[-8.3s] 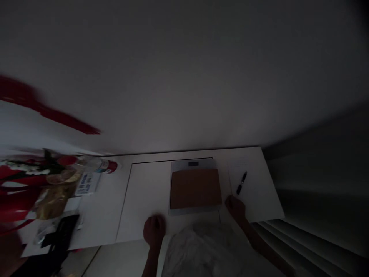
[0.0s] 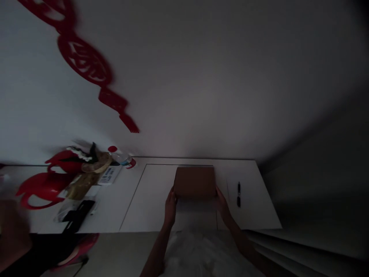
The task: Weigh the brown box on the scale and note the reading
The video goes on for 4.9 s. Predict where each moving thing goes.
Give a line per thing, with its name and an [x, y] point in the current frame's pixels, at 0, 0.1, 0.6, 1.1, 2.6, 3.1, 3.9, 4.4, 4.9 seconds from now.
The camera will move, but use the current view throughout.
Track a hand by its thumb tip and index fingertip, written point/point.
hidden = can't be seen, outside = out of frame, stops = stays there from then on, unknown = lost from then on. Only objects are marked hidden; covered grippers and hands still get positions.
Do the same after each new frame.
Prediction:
left hand: [172, 192]/[175, 186] [173, 191]/[175, 185] [163, 198]/[166, 193] [162, 213]/[162, 218] [160, 220]/[160, 226] stops
right hand: [213, 198]/[214, 185] [214, 197]/[215, 185] [222, 196]/[221, 191] [226, 211]/[226, 217] [228, 217]/[228, 225] stops

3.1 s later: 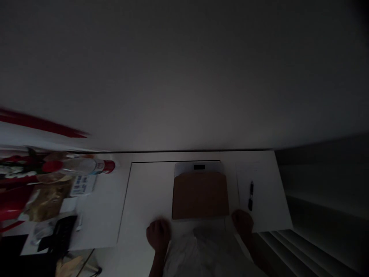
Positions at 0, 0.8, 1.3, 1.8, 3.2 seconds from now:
left hand: [162, 221]/[164, 226] [162, 221]/[163, 226] [162, 221]/[163, 225] [162, 220]/[164, 224] [163, 214]/[165, 214]
right hand: [235, 212]/[235, 217] [235, 212]/[235, 216] [235, 212]/[235, 216] [235, 211]/[235, 216] [237, 206]/[233, 207]

